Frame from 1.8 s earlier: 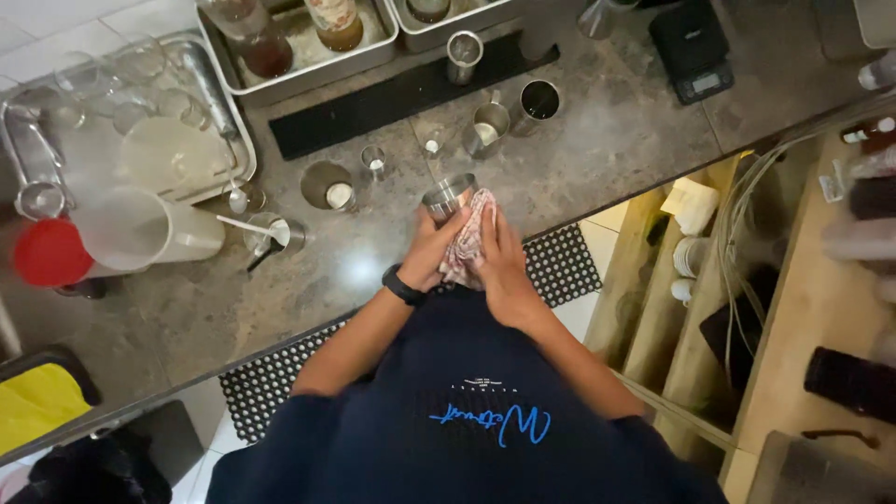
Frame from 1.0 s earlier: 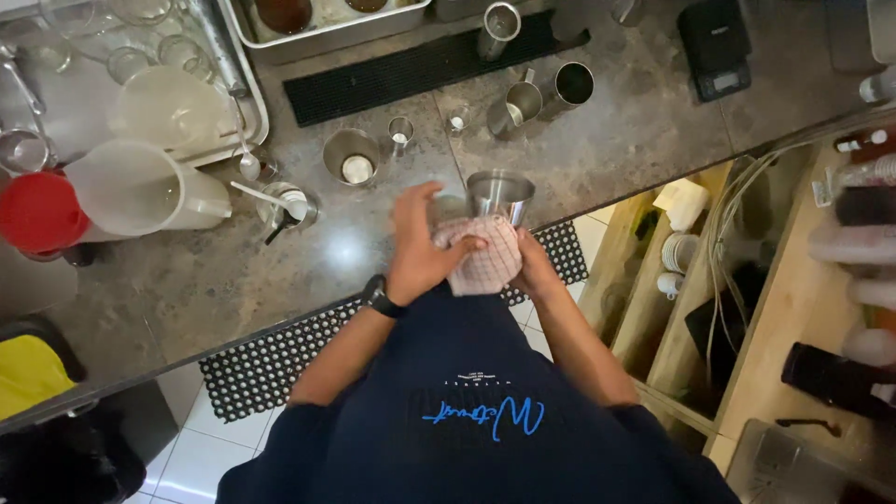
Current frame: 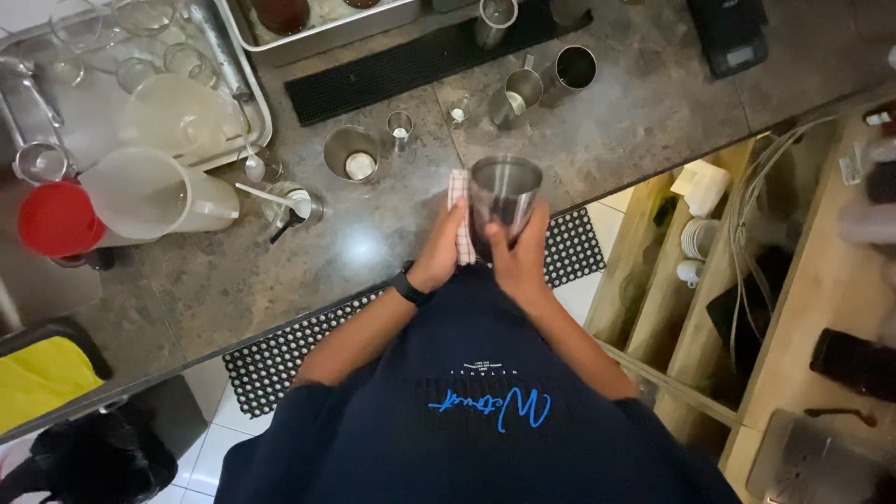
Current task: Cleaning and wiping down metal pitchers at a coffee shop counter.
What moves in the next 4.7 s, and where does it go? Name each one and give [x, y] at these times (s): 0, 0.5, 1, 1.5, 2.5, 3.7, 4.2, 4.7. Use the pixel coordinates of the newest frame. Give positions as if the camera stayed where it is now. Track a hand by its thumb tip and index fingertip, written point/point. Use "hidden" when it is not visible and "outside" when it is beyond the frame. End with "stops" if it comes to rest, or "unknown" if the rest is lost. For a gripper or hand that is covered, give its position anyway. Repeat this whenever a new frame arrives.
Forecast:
red-and-white checked cloth: [459, 214] [475, 206] [468, 191] [449, 199] [439, 206] [444, 188] [474, 174] [451, 179]
tall steel shaker tin: [503, 202] [513, 192] [503, 199] [485, 208] [478, 203] [489, 188] [503, 188] [489, 201]
left hand: [463, 194]/[466, 183] [479, 244]/[464, 178] [479, 213]/[463, 159] [466, 203]/[445, 165] [442, 179]/[454, 179] [465, 202]/[444, 163] [490, 230]/[481, 169] [475, 218]/[441, 156]
right hand: [488, 226]/[518, 199] [516, 208]/[511, 191] [500, 219]/[500, 199] [478, 231]/[490, 199] [460, 227]/[483, 178] [476, 216]/[505, 167] [499, 216]/[509, 180] [481, 231]/[510, 183]

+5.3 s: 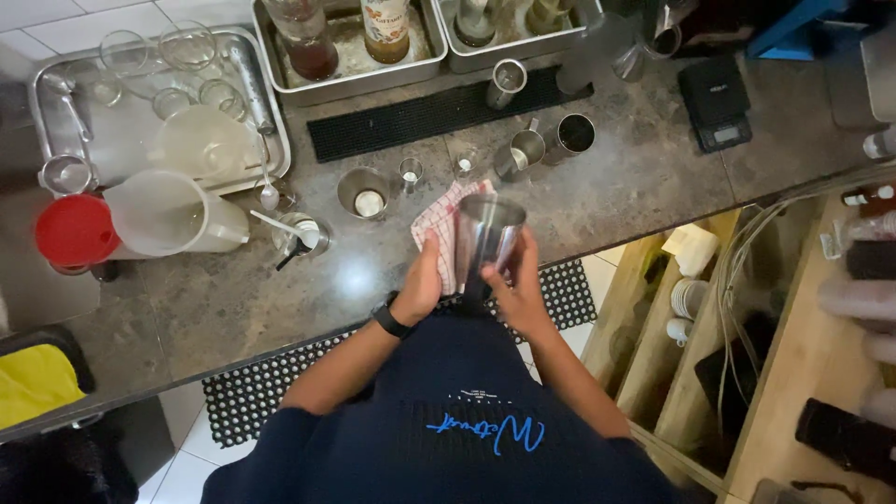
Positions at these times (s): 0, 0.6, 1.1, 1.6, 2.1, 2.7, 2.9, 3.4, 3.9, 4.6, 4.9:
red-and-white checked cloth: [440, 231] [455, 268] [481, 253] [483, 251] [502, 261] [486, 239] [501, 261] [485, 261] [470, 250] [447, 234] [460, 252]
tall steel shaker tin: [486, 242] [512, 250] [551, 234] [551, 236] [551, 231] [532, 238] [534, 233] [523, 249] [512, 259] [488, 253] [500, 255]
left hand: [444, 207]/[453, 215] [439, 231]/[453, 240] [483, 291]/[475, 238] [487, 293]/[480, 243] [494, 306]/[518, 263] [476, 282]/[495, 232] [494, 301]/[519, 269] [490, 299]/[495, 243] [476, 273]/[468, 219] [453, 255]/[470, 259] [468, 269]/[466, 238]
right hand: [473, 265]/[513, 216] [490, 278]/[516, 239] [536, 245]/[548, 228] [544, 243]/[534, 245] [570, 242]/[535, 230] [550, 247]/[511, 238] [549, 245]/[512, 236] [515, 255]/[488, 249] [500, 282]/[499, 253] [456, 289]/[493, 249] [481, 285]/[505, 254]

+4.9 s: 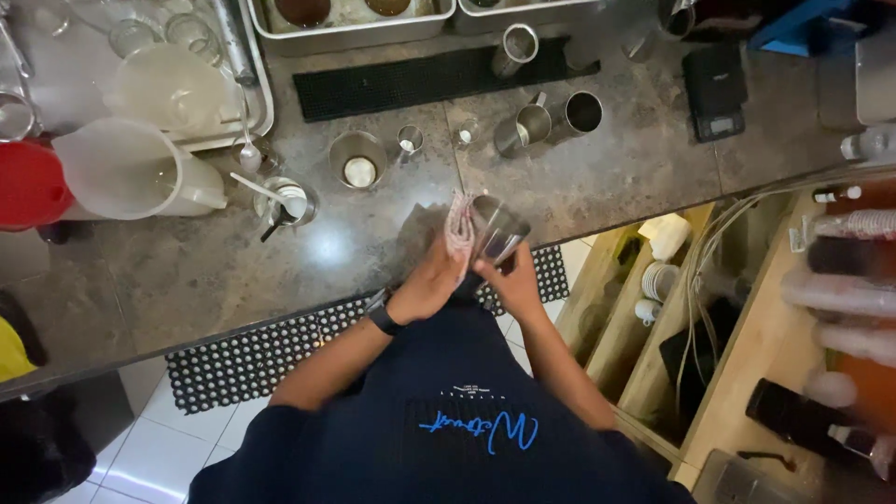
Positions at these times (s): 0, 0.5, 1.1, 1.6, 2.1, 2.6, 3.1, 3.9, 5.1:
red-and-white checked cloth: [458, 232] [464, 259] [492, 227] [430, 241] [426, 235] [482, 253] [466, 250] [474, 240] [492, 221]
tall steel shaker tin: [493, 235] [515, 251] [573, 229] [603, 169] [575, 157] [543, 142] stops
steel shaker tin: [357, 161] [357, 161] [357, 161] [357, 161] [357, 161] [357, 161] [357, 161] [389, 188] [454, 208]
left hand: [466, 251]/[463, 217] [470, 221]/[476, 230] [520, 203]/[501, 200] [411, 241]/[417, 234] [411, 234]/[413, 225] [446, 247]/[446, 241] [439, 233]/[434, 208] [401, 197]/[360, 168] [456, 201]/[443, 188]
right hand: [473, 266]/[497, 235] [469, 290]/[509, 242] [517, 258]/[543, 209] [540, 201]/[574, 159] [515, 193]/[551, 144] [515, 245]/[508, 229] [473, 247]/[471, 232] [468, 254]/[474, 245] [471, 243]/[474, 216]

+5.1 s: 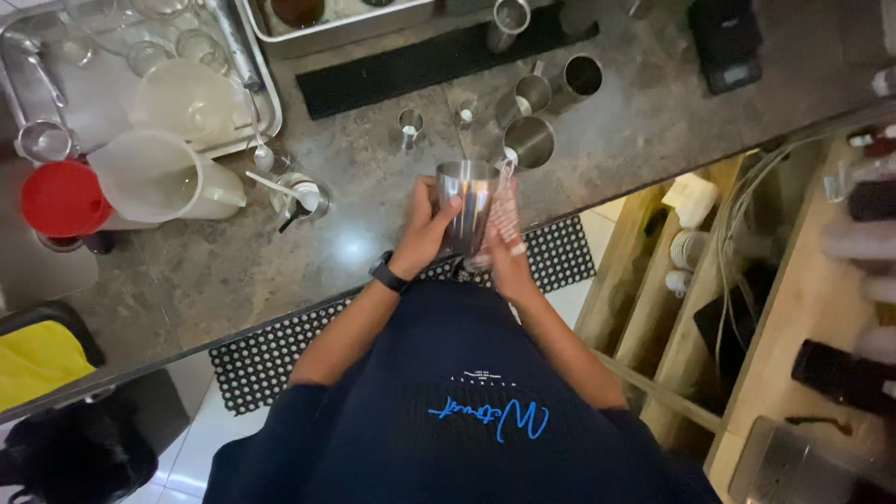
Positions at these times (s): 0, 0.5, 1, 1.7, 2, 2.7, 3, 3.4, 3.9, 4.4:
red-and-white checked cloth: [504, 214] [511, 197] [513, 180] [530, 181] [526, 180] [528, 177] [539, 191] [561, 169] [571, 172] [581, 154]
steel shaker tin: [463, 204] [466, 193] [472, 172] [496, 172] [492, 178] [503, 178] [507, 167] [521, 161] [552, 166] [550, 134]
left hand: [464, 198]/[451, 186] [494, 196]/[442, 159] [493, 168]/[440, 140] [515, 178]/[489, 163] [536, 181]/[481, 152] [548, 188]/[493, 154] [517, 147]/[475, 134] [513, 158]/[492, 133] [575, 184]/[545, 130] [577, 178]/[536, 118]
right hand: [484, 237]/[487, 211] [491, 216]/[517, 163] [495, 207]/[509, 167] [520, 182]/[515, 169] [515, 186]/[508, 172] [525, 174]/[509, 176] [535, 178]/[519, 176] [547, 187]/[562, 143] [570, 183]/[550, 167] [564, 180]/[562, 153]

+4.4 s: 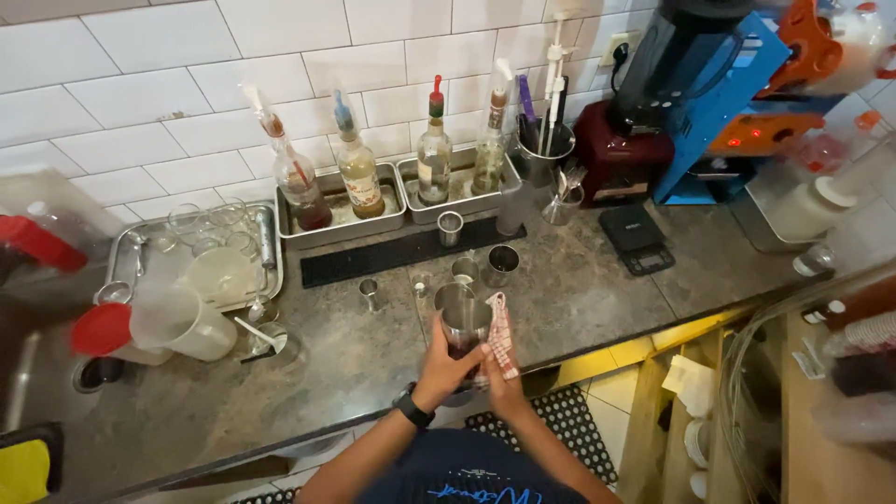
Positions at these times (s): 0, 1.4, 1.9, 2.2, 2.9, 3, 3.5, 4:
red-and-white checked cloth: [501, 336] [493, 364] [493, 365] [495, 345] [490, 343] [494, 341] [487, 350] [490, 378]
steel shaker tin: [463, 318] [459, 349] [465, 344] [466, 324] [450, 322] [454, 323] [454, 353] [458, 354]
left hand: [483, 350]/[452, 306] [461, 356]/[447, 313] [450, 333]/[443, 312] [450, 325]/[448, 316] [480, 329]/[429, 308] [478, 339]/[445, 309] [486, 382]/[445, 330] [476, 373]/[450, 318]
right hand: [489, 358]/[487, 336] [491, 325]/[476, 351] [494, 354]/[478, 352] [469, 344]/[464, 343] [477, 358]/[477, 322] [479, 352]/[469, 347] [484, 355]/[477, 364] [487, 367]/[480, 372]

